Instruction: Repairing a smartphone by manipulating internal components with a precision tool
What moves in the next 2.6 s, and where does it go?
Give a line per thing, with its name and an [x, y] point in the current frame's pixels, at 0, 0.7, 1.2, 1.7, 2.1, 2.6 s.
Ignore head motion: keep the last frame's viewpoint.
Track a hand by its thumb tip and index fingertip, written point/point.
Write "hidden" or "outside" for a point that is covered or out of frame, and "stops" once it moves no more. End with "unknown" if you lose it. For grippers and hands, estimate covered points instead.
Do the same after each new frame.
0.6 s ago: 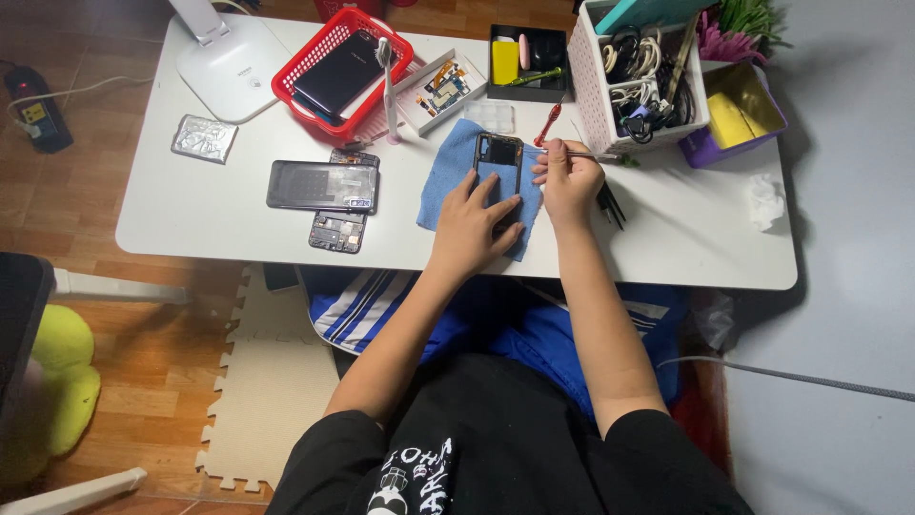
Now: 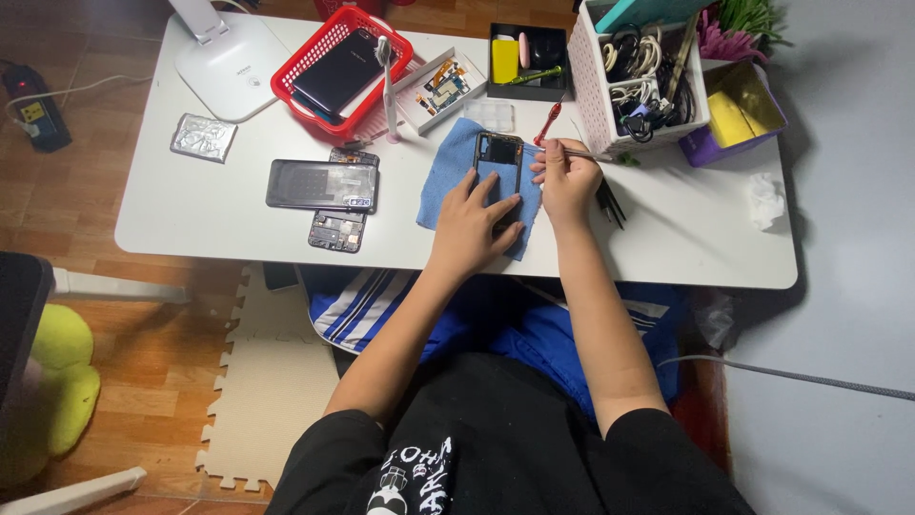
left hand: [517, 223]/[517, 198] [517, 224]/[517, 197] [517, 223]/[516, 197] [517, 224]/[517, 197] [520, 225]/[514, 196] [519, 222]/[497, 205]
right hand: [555, 138]/[543, 146] [557, 138]/[545, 146] [561, 138]/[545, 145] [556, 137]/[542, 146] [576, 137]/[556, 147] [575, 136]/[555, 147]

